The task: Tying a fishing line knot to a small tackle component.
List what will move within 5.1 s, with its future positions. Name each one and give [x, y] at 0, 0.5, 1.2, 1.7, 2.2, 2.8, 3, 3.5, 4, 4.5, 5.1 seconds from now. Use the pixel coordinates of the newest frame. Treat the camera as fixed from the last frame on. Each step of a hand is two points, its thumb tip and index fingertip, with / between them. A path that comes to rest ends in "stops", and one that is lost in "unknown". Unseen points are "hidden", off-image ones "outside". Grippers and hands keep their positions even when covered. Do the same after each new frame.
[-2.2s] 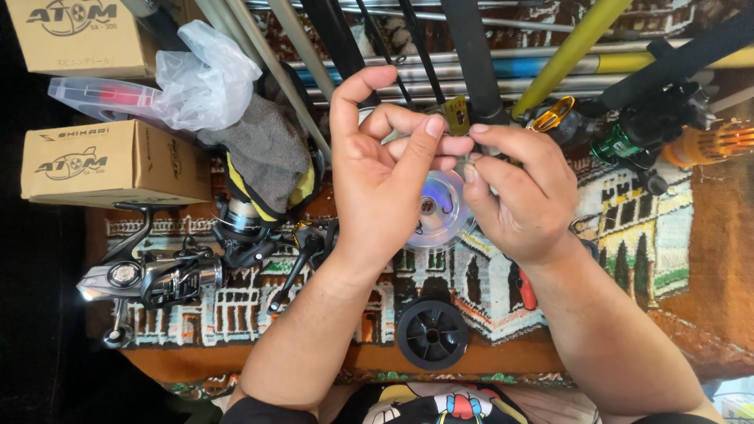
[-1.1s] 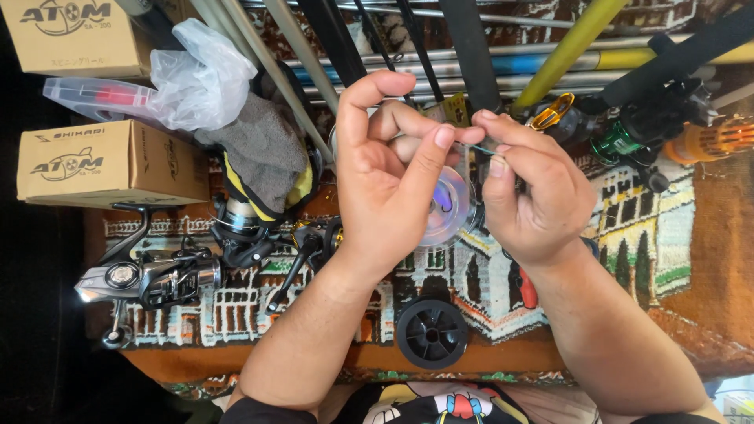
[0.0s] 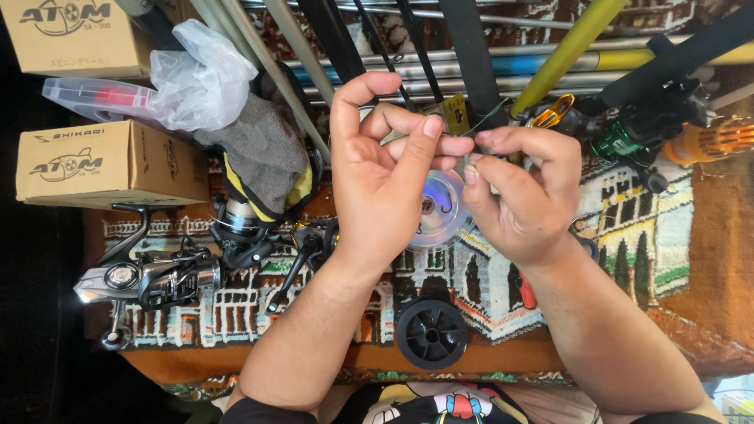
small black fishing hook: [449, 134] [452, 137] [454, 140] [449, 136] [449, 133] [453, 134] [458, 136] [458, 149] [472, 150] hidden hidden
thin fishing line: [478, 125] [474, 147] [475, 145] [472, 141] [479, 135] [478, 150] [484, 138] [493, 140] [490, 147] [492, 147] [491, 153]
left hand: [433, 129]/[392, 82] [437, 130]/[393, 83] [442, 133]/[395, 80] [434, 129]/[389, 79] [433, 128]/[392, 78] [435, 129]/[396, 83] [444, 133]/[405, 81] [467, 164]/[471, 114] [472, 164]/[477, 147] [476, 152]/[477, 137] [474, 157]/[473, 144]
right hand: [468, 162]/[474, 161] [484, 152]/[494, 158] [485, 146]/[494, 147] [473, 155]/[482, 152] [471, 162]/[482, 162] [481, 159]/[497, 166] [495, 144]/[507, 149] [506, 143]/[513, 145] [498, 148]/[506, 148] [497, 149]/[507, 148] [495, 152]/[507, 154]

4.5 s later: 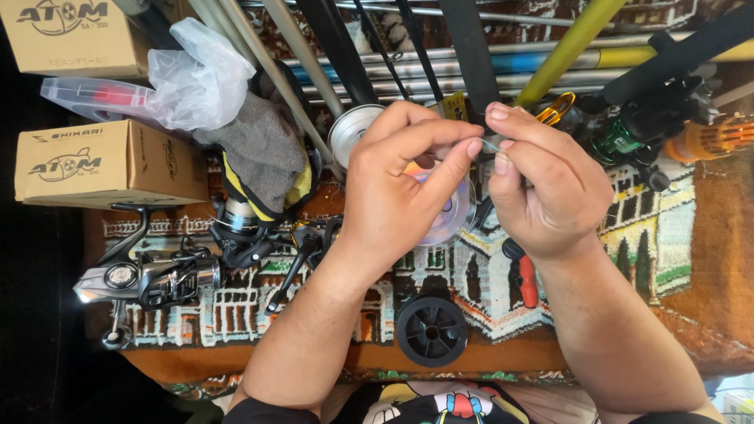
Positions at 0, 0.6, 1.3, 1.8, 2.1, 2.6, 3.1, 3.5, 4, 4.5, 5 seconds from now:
left hand: [475, 151]/[476, 136] [473, 156]/[472, 143] [474, 164]/[473, 152] [479, 168]/[478, 158] [479, 168]/[478, 158] [478, 168]/[477, 161] [478, 167]/[471, 160] [479, 172]/[469, 162] [476, 167]/[466, 161] stops
right hand: [496, 147]/[506, 147] [494, 151]/[507, 153] [506, 150]/[516, 155] [512, 154]/[515, 151] [510, 149]/[517, 149] [510, 148]/[515, 147] [508, 152]/[509, 149] [508, 161]/[506, 158] [497, 160]/[508, 149] [505, 168]/[504, 154] [492, 157]/[501, 152]

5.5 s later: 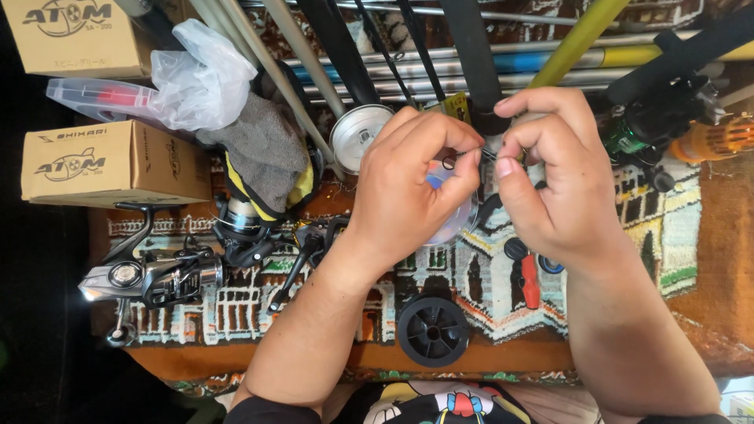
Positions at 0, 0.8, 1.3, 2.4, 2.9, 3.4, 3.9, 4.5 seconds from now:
small black fishing hook: [450, 163] hidden hidden [467, 143] [444, 138] [430, 122] [429, 118] [438, 110]
thin fishing line: [490, 152] [497, 153] [499, 162] [478, 155] [458, 158] [442, 154] [439, 155] [449, 151]
left hand: [477, 162]/[469, 155] [481, 163]/[480, 148] [488, 177]/[489, 156] [457, 149]/[458, 96] [427, 129]/[411, 62] [419, 114]/[405, 54] [420, 104]/[408, 57] [429, 88]/[421, 42]
right hand: [499, 162]/[501, 158] [571, 154]/[565, 110] [519, 165]/[504, 154] [500, 169]/[494, 164] [484, 178]/[467, 185] [463, 188]/[453, 199] [443, 181]/[461, 221] [448, 182]/[484, 225]

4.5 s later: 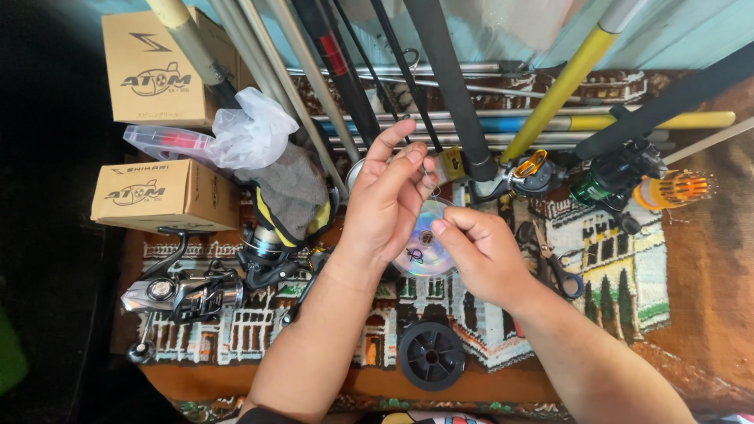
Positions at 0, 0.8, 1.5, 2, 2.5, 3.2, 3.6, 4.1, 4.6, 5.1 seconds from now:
small black fishing hook: [424, 170] [412, 164] [411, 164] [408, 164] [407, 164] [407, 165] [404, 163] [403, 163] [404, 164] [403, 171]
thin fishing line: [432, 200] [420, 206] [419, 209] [418, 210] [416, 206] [415, 201] [412, 200] stops
left hand: [417, 154]/[411, 122] [404, 149]/[401, 119] [402, 146]/[399, 118] [399, 147]/[395, 118] [398, 147]/[396, 118] [398, 147]/[395, 120] [395, 147]/[393, 120] [394, 147]/[392, 120] [395, 148]/[393, 121] [393, 152]/[394, 127]
right hand: [432, 224]/[460, 259] [427, 241]/[459, 274] [428, 250]/[463, 279] [430, 254]/[466, 282] [426, 253]/[455, 278] [423, 257]/[448, 280] [422, 257]/[444, 279] [424, 260]/[446, 280] [421, 261]/[446, 281] [412, 256]/[440, 278]

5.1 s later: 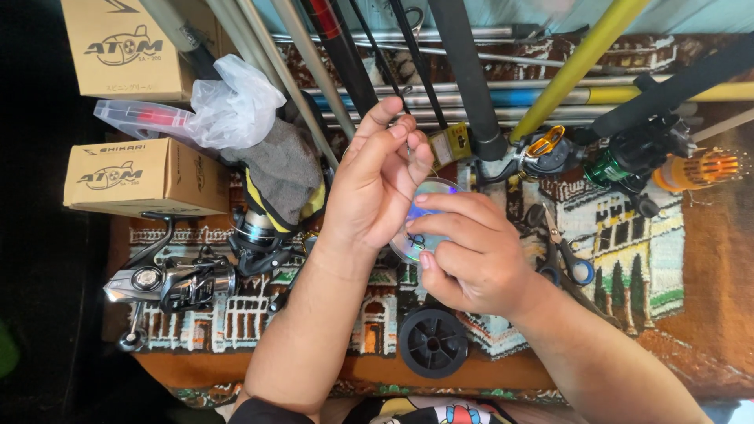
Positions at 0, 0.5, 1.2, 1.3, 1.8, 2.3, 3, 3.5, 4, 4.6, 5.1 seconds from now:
small black fishing hook: [409, 151] [411, 145] [412, 149] [412, 149] [416, 152] hidden hidden hidden hidden hidden [444, 158]
thin fishing line: [415, 186] [417, 186] [415, 187] [415, 187] [430, 181] [468, 190] [462, 184] [457, 187] [452, 186] stops
left hand: [398, 129]/[399, 101] [402, 127]/[399, 104] [405, 128]/[402, 106] [406, 126]/[400, 106] [408, 128]/[404, 108] [450, 161]/[443, 131] [455, 166]/[447, 135] [450, 159]/[444, 134] [444, 155]/[439, 137] [444, 156]/[437, 138] [434, 148]/[429, 132]
right hand: [420, 247]/[448, 270] [421, 252]/[447, 274] [420, 262]/[444, 280] [421, 261]/[444, 280] [421, 261]/[445, 280] [495, 215]/[515, 195] [463, 197]/[469, 199] [454, 202]/[459, 205] [449, 206]/[453, 210] [459, 215]/[507, 141] [465, 206]/[459, 206]

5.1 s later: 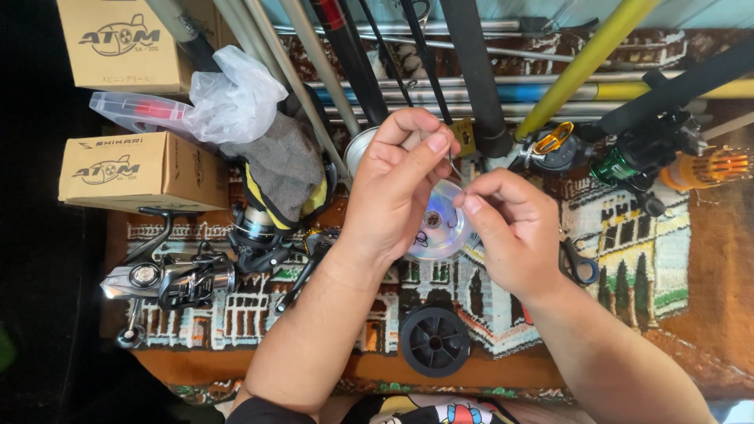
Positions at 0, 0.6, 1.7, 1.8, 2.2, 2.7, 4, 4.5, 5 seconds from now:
small black fishing hook: [449, 154] [455, 157] hidden hidden hidden hidden hidden [504, 216] [500, 226]
thin fishing line: [457, 177] [464, 183] [531, 200] [530, 204] [530, 201] [530, 212] [513, 210] [518, 209] [526, 230]
left hand: [438, 144]/[433, 127] [441, 149]/[436, 131] [509, 215]/[494, 214] [508, 220]/[493, 219] [506, 211]/[498, 202] [507, 228]/[502, 217] [500, 227]/[488, 235] [498, 227]/[483, 235] [493, 239]/[463, 247]
right hand: [469, 203]/[463, 203] [470, 212]/[488, 242] [571, 180]/[597, 223] [568, 179]/[595, 222] [576, 170]/[608, 219] [557, 179]/[602, 221] [531, 215]/[522, 201] [535, 194]/[531, 198] [563, 218]/[554, 230]

